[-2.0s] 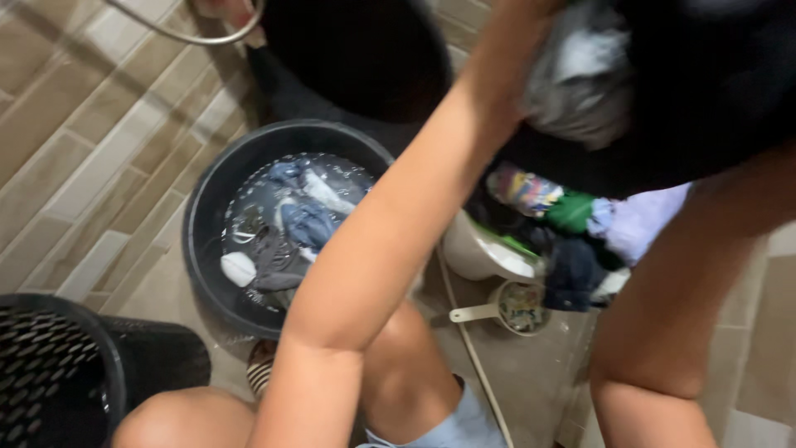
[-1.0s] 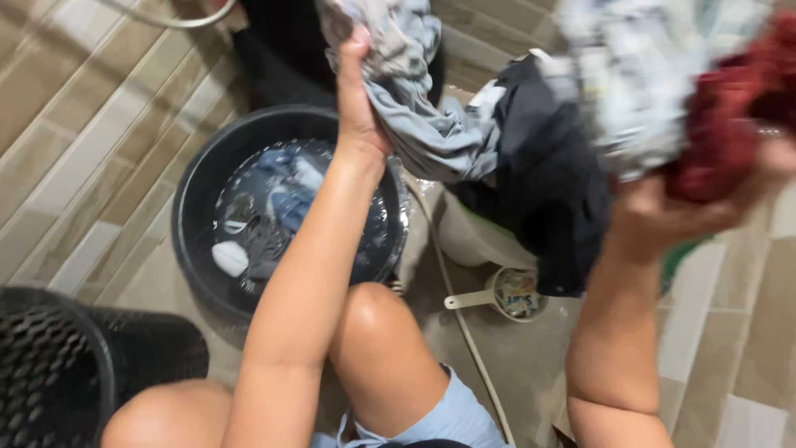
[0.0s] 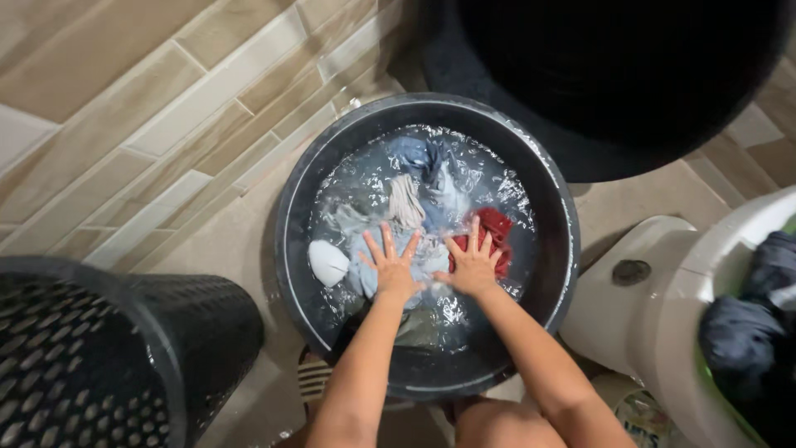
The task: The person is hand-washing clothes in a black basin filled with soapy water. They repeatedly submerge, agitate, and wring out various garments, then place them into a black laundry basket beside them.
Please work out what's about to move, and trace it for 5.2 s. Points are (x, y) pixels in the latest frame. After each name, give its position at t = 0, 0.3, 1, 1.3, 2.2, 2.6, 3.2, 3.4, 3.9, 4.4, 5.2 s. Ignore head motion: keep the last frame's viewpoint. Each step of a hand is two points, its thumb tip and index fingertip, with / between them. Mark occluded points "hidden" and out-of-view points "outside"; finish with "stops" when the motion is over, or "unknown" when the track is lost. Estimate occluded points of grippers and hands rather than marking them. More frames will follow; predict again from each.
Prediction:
olive green shorts: (413, 326) (413, 326) (413, 326) (413, 326) (413, 326) (413, 326) (413, 326) (392, 308) (361, 375) outside (467, 446)
red garment: (485, 243) (484, 233) (479, 303) (475, 310) (421, 263) (447, 261) (441, 203) stops
pale blue-grey garment: (379, 259) (390, 249) (386, 282) (383, 294) (361, 275) (380, 270) (405, 262) (405, 262) hidden hidden hidden
left hand: (424, 285)/(416, 231) (414, 274)/(412, 238) (427, 312)/(417, 298) (470, 281)/(462, 265) (433, 307)/(401, 259) (418, 283)/(404, 266) (351, 229)/(355, 203) (366, 260)/(361, 251) (424, 273)/(407, 270) (465, 349)/(486, 351) (387, 287)/(396, 271)
right hand: (433, 280)/(442, 233) (452, 235)/(455, 219) (440, 326)/(438, 310) (503, 310)/(498, 288) (433, 254)/(442, 215) (441, 252)/(443, 231) (411, 327)/(397, 302) (433, 299)/(421, 278) (416, 314)/(420, 271) (509, 378)/(519, 296) (601, 331)/(577, 306)

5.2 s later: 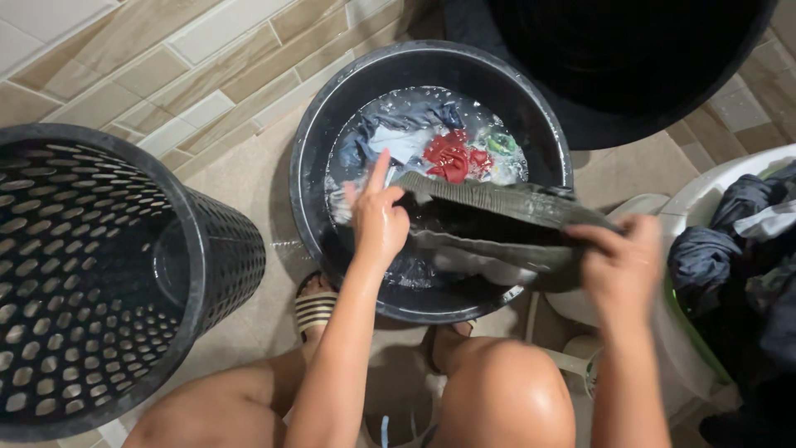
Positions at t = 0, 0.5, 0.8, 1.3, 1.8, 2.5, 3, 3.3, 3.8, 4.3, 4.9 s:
olive green shorts: (491, 230) (450, 194) (443, 208) (452, 192) (533, 243) (444, 199) (457, 204) (479, 223) hidden hidden hidden
left hand: (401, 212)/(411, 197) (421, 224)/(427, 212) (420, 230)/(417, 225) (392, 205)/(397, 190) (385, 194)/(401, 170) (422, 236)/(429, 207) (392, 239)/(410, 233) (398, 254)/(388, 228) (550, 202)/(546, 144) (512, 186)/(505, 74) (440, 126)/(482, 117)
right hand: (590, 253)/(571, 231) (471, 223)/(468, 199) (463, 215)/(459, 201) (518, 203)/(505, 183) (673, 219)/(631, 198) (460, 216)/(458, 204) (503, 226)/(504, 226) (528, 241)/(541, 232) (601, 164)/(579, 145) (632, 109)/(553, 117) (491, 216)/(463, 216)

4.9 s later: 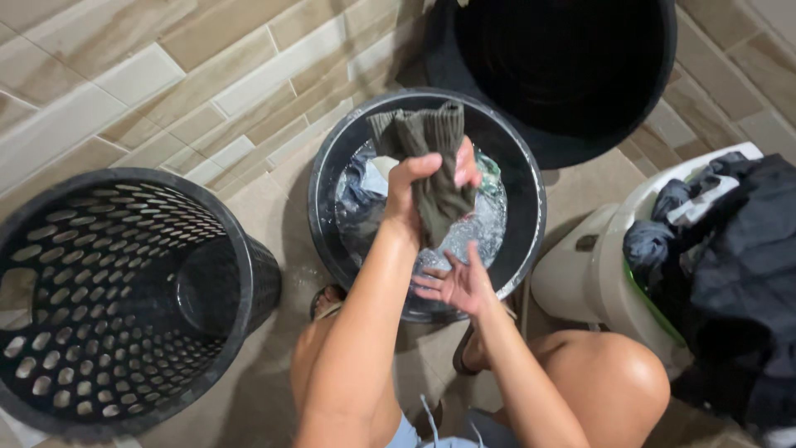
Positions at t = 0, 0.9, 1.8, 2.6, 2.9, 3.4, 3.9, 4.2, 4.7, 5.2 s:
olive green shorts: (433, 168) (412, 212) (431, 159) (462, 203) (448, 202) (411, 173) (460, 197) (501, 178) (469, 224) (467, 238)
left hand: (429, 159)/(457, 152) (391, 143)/(403, 151) (343, 129)/(382, 129) (443, 160)/(437, 163) (463, 173)/(447, 164) (386, 128)/(395, 128) (425, 175)/(452, 176) (420, 141)/(434, 140) (476, 180)/(470, 177) (475, 221)/(472, 212)
right hand: (472, 233)/(448, 237) (441, 251)/(427, 242) (459, 258)/(441, 226) (493, 239)/(493, 224) (434, 297)/(425, 288) (419, 255)/(424, 241) (497, 199)/(472, 185) (561, 177)/(581, 148) (443, 323)/(426, 303) (421, 315)/(402, 306)

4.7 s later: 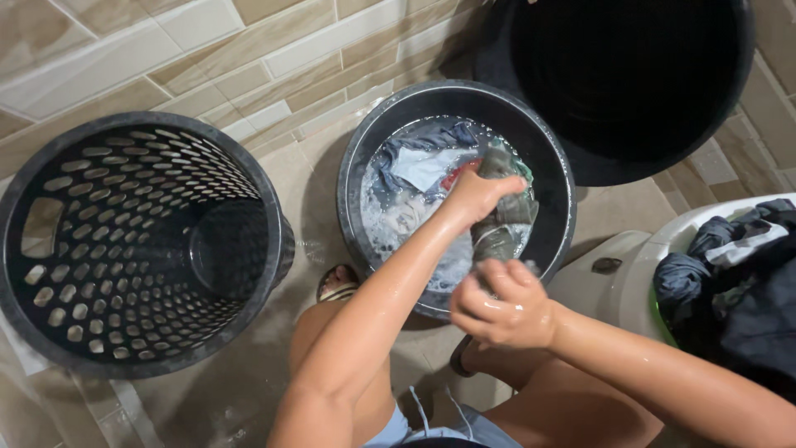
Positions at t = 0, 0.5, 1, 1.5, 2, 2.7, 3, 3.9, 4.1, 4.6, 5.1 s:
olive green shorts: (500, 224) (490, 239) (397, 168) (194, 219) (239, 239) hidden hidden hidden hidden hidden hidden
red garment: (458, 177) (458, 177) (458, 177) (458, 177) (481, 186) (462, 197) (479, 202) (447, 222) (486, 203) (578, 158) (521, 184)
left hand: (521, 180)/(514, 176) (508, 222)/(506, 212) (405, 143)/(385, 115) (162, 145)/(95, 142) (418, 184)/(421, 174) (430, 228)/(432, 215) (459, 197)/(453, 172) (433, 216)/(429, 212) (465, 186)/(459, 182) (513, 204)/(519, 154) (540, 166)/(532, 150)
right hand: (470, 318)/(458, 295) (434, 307)/(416, 295) (365, 257)/(366, 243) (223, 259)/(225, 238) (435, 189)/(443, 181) (446, 198)/(447, 194) (496, 183)/(492, 180) (462, 215)/(462, 211) (496, 208)/(500, 184) (620, 162)/(614, 159) (550, 167)/(544, 160)

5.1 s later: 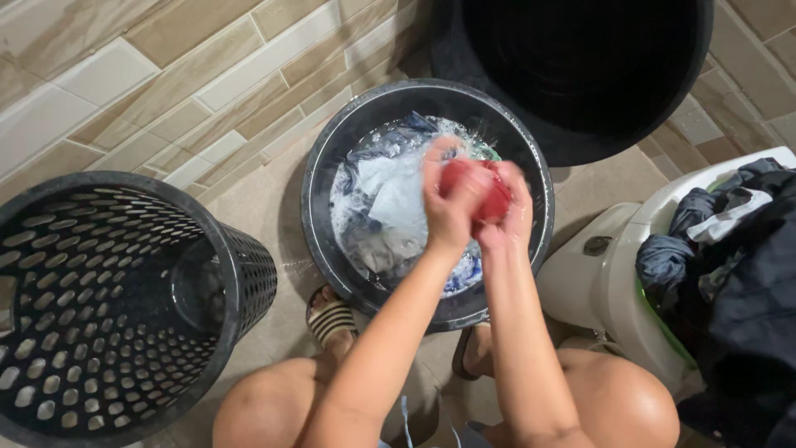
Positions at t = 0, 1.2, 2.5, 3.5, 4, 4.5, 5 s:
red garment: (476, 190) (304, 172) (200, 276) stops
light grey garment: hidden hidden (436, 219) (435, 222) (436, 212) (420, 235) (432, 194)
left hand: (481, 178)/(473, 161) (272, 139)/(276, 132) (427, 202)/(441, 202) (432, 212)/(435, 216) (378, 200)/(389, 197) (405, 233)/(405, 220) (449, 205)/(440, 173)
right hand: (501, 171)/(495, 163) (358, 220)/(357, 185) (427, 210)/(441, 205) (432, 219)/(448, 217) (481, 224)/(488, 215) (424, 238)/(426, 227) (437, 198)/(441, 175)

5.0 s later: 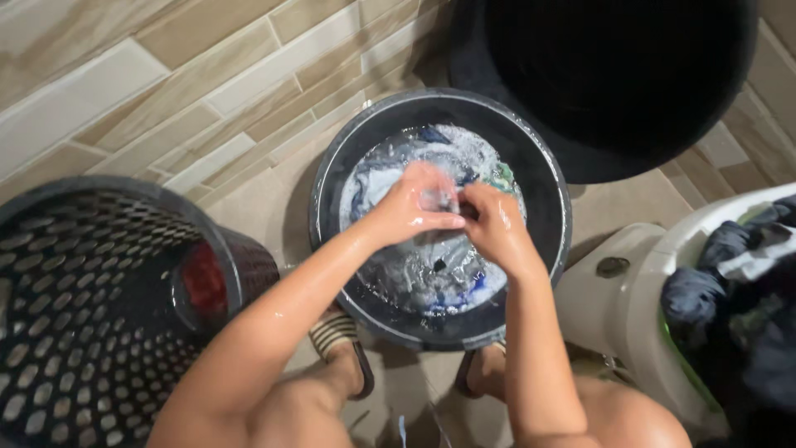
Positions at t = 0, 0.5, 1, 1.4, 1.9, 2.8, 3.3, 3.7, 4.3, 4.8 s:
light grey garment: (442, 212) (501, 223) (492, 198) (437, 272) (407, 261) (221, 282) stops
green and white patterned garment: (500, 177) (500, 177) (500, 177) (500, 177) (500, 177) (501, 184) (483, 208) (505, 193) (537, 220) (501, 230)
left hand: (459, 226)/(451, 192) (498, 259)/(496, 207) (459, 171)/(453, 165) (484, 244)/(501, 245) (419, 224)/(421, 221) (417, 221)/(420, 216) (438, 255)/(437, 225) (508, 229)/(509, 189) (546, 226)/(545, 195) (527, 220)/(518, 228)
right hand: (448, 219)/(453, 197) (553, 234)/(531, 217) (509, 182)/(512, 180) (424, 315)/(412, 305) (388, 292)/(371, 286) (490, 211)/(491, 194) (454, 225)/(475, 212) (503, 190)/(509, 198) (544, 194)/(525, 195) (446, 271)/(443, 264)

